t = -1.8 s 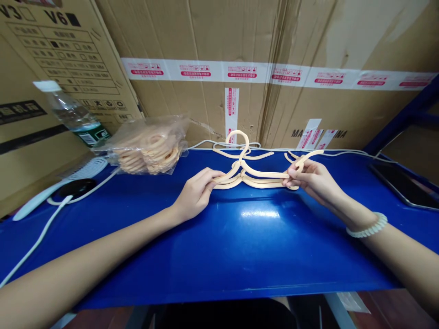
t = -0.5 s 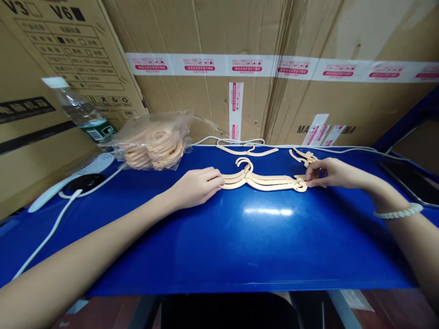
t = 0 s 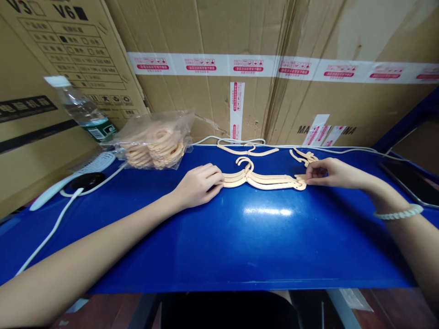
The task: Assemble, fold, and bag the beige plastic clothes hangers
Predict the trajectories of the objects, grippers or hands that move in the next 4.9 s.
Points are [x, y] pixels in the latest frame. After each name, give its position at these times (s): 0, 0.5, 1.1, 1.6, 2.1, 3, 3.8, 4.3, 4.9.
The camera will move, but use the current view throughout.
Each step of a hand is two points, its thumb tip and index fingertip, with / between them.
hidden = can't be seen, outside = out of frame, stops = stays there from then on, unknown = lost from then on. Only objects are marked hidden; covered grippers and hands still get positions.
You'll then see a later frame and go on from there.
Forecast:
left hand: [223, 183]/[222, 184] [223, 184]/[228, 171] [224, 183]/[231, 171] [213, 166]/[218, 160] [212, 167]/[218, 161] [212, 171]/[219, 163] stops
right hand: [302, 183]/[308, 182] [290, 185]/[286, 175] [287, 188]/[283, 177] [302, 162]/[305, 165] [310, 160]/[314, 166] [328, 173]/[331, 180] [326, 172]/[333, 181] [326, 169]/[335, 178] [291, 164]/[282, 158]

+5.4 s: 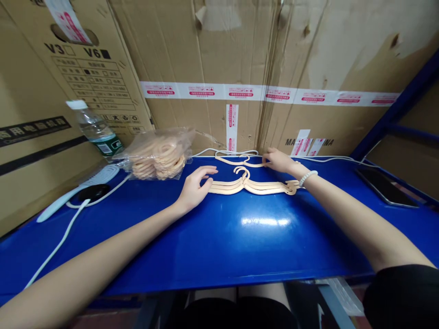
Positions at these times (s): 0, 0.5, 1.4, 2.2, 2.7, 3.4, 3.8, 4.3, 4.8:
beige plastic hanger: [245, 163] [255, 148] [244, 170] [244, 170] [242, 169] [243, 170] [244, 171] [244, 172] [241, 167]
beige hanger extension arm: hidden hidden [293, 166] [298, 169] [292, 154] [284, 164] [288, 166] [286, 166] [290, 164]
left hand: [212, 179]/[218, 173] [205, 168]/[211, 162] [224, 185]/[229, 182] stops
right hand: [265, 164]/[263, 164] [277, 161]/[279, 161] [310, 160]/[309, 161] [300, 168]/[303, 170] [295, 164]/[299, 161] [281, 176]/[283, 176] [278, 175]/[282, 176] [277, 176]/[282, 175] [276, 173]/[284, 173]

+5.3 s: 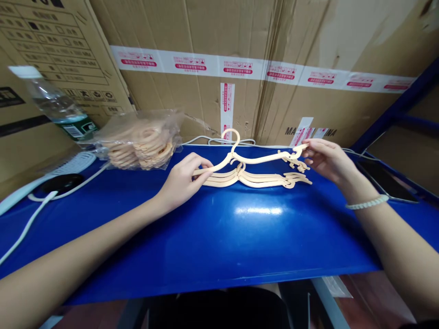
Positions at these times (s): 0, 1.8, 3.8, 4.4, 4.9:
beige plastic hanger: [232, 154] [242, 158] stops
beige hanger extension arm: [298, 151] [298, 178] hidden hidden hidden
left hand: [211, 170]/[211, 170] [224, 191]/[225, 188] [228, 200]/[233, 182] [224, 192]/[224, 171] [227, 202]/[234, 192]

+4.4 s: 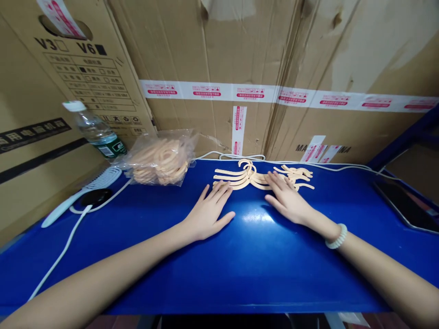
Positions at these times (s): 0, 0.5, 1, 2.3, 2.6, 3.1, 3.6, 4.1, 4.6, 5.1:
beige plastic hanger: [250, 182] [250, 182] [250, 182] [249, 178] [251, 180] [268, 175] [272, 183] [267, 191] [264, 188] [270, 171]
beige hanger extension arm: hidden hidden hidden [216, 179] [207, 185] [202, 180] [207, 183] [206, 183] [199, 184] [199, 184]
left hand: [233, 213]/[234, 190] [236, 225]/[243, 214] [237, 223]/[245, 214] [224, 187]/[220, 191] [225, 190]/[218, 190] [222, 186]/[216, 186] [221, 187]/[215, 189] [219, 190]/[211, 191] [221, 190]/[210, 191] [225, 195]/[221, 192]
right hand: [267, 195]/[265, 177] [308, 180]/[295, 174] [308, 180]/[293, 166] [263, 199]/[257, 179] [270, 188]/[268, 186] [279, 188]/[276, 183] [282, 189]/[277, 184] [281, 192]/[275, 191] [279, 194]/[273, 192] [281, 189]/[278, 184]

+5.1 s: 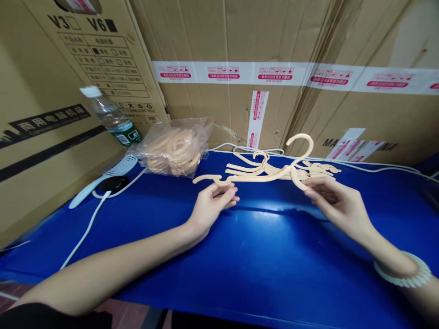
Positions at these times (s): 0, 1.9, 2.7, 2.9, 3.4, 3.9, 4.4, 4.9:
beige plastic hanger: [292, 170] [268, 190] [268, 190] [268, 190] [272, 190] stops
beige hanger extension arm: [211, 179] [209, 203] [209, 203] [209, 203] [213, 197] [216, 184] [209, 198] [218, 201]
right hand: [306, 192]/[303, 186] [309, 187]/[307, 188] [332, 176]/[328, 177] [329, 183]/[325, 180] [335, 213]/[336, 207] [334, 202]/[339, 202] [335, 197]/[336, 197] [345, 181]/[331, 170]

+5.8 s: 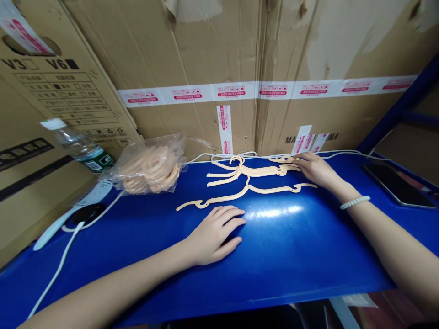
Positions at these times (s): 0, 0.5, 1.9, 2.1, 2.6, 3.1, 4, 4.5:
beige plastic hanger: [241, 173] [241, 173] [259, 167] [260, 170] [259, 176] [254, 180] [249, 170] [251, 192]
beige hanger extension arm: [291, 160] [265, 181] [184, 178] [188, 178] [189, 180] [185, 182] [192, 201] [192, 203]
left hand: [239, 239]/[246, 225] [245, 232]/[248, 213] [204, 180]/[200, 179] [205, 181]/[200, 185] [205, 185]/[199, 187] [206, 188]/[196, 190] [237, 241]/[246, 236] [238, 241]/[239, 221]
right hand: [298, 164]/[289, 164] [274, 179]/[282, 176] [275, 178]/[274, 175] [276, 178]/[274, 175] [277, 179]/[274, 176] [275, 181]/[272, 180] [274, 185]/[277, 184] [278, 197]/[281, 197]

